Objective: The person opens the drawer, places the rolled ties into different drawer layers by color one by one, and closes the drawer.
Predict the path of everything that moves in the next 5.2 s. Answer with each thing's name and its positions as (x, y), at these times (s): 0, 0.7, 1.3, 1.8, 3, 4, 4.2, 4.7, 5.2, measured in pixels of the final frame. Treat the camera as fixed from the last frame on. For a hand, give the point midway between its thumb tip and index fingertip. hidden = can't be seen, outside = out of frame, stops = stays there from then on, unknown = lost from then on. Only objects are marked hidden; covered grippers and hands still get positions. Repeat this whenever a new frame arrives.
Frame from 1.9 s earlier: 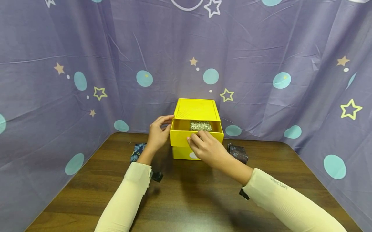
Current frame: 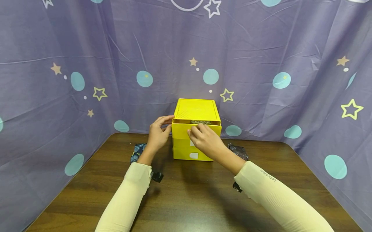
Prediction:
right hand: (186, 131) (187, 130) (187, 129) (187, 128) (187, 129) (186, 142) stops

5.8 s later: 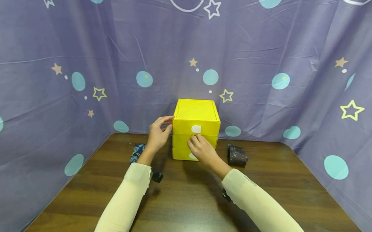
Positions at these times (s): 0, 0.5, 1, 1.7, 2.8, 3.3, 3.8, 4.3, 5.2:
yellow drawer with white tab: (195, 142) (195, 142) (195, 143) (195, 144) (195, 147) (195, 147) (195, 149) stops
right hand: (188, 142) (188, 141) (188, 143) (188, 144) (187, 149) (188, 151) (188, 152) (187, 155) (187, 158)

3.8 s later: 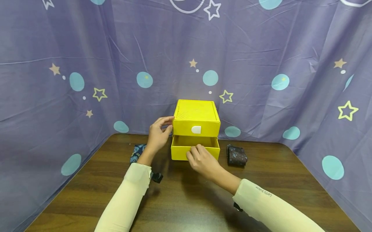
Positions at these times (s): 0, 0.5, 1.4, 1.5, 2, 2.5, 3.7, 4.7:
yellow drawer with white tab: (195, 149) (195, 150) (196, 152) (196, 152) (195, 154) (195, 155) (195, 158) (195, 160)
right hand: (188, 153) (187, 155) (187, 159) (187, 159) (187, 162) (187, 164) (187, 170) (186, 175)

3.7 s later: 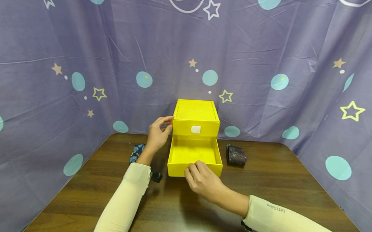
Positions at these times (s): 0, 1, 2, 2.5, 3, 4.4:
right hand: (187, 169) (186, 174) (184, 179) (181, 178) (190, 167) (230, 144)

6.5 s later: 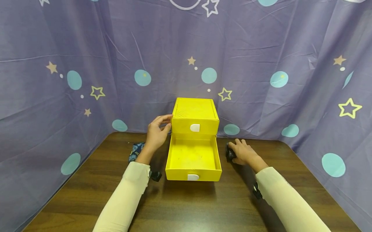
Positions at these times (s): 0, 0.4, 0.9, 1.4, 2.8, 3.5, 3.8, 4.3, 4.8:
dark brown patterned rolled tie: (234, 153) (235, 152) (236, 147) (238, 139) (230, 136) (214, 140) (206, 142) (199, 145) (197, 149)
right hand: (228, 155) (227, 152) (228, 147) (230, 141) (226, 137) (211, 142) (203, 143) (193, 148) (189, 152)

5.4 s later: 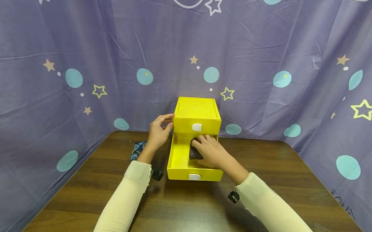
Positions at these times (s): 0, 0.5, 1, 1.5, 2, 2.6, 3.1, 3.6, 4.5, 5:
right hand: (190, 154) (188, 158) (187, 154) (186, 153) (185, 161) (183, 175) (183, 180) (184, 179) (185, 174) (186, 172)

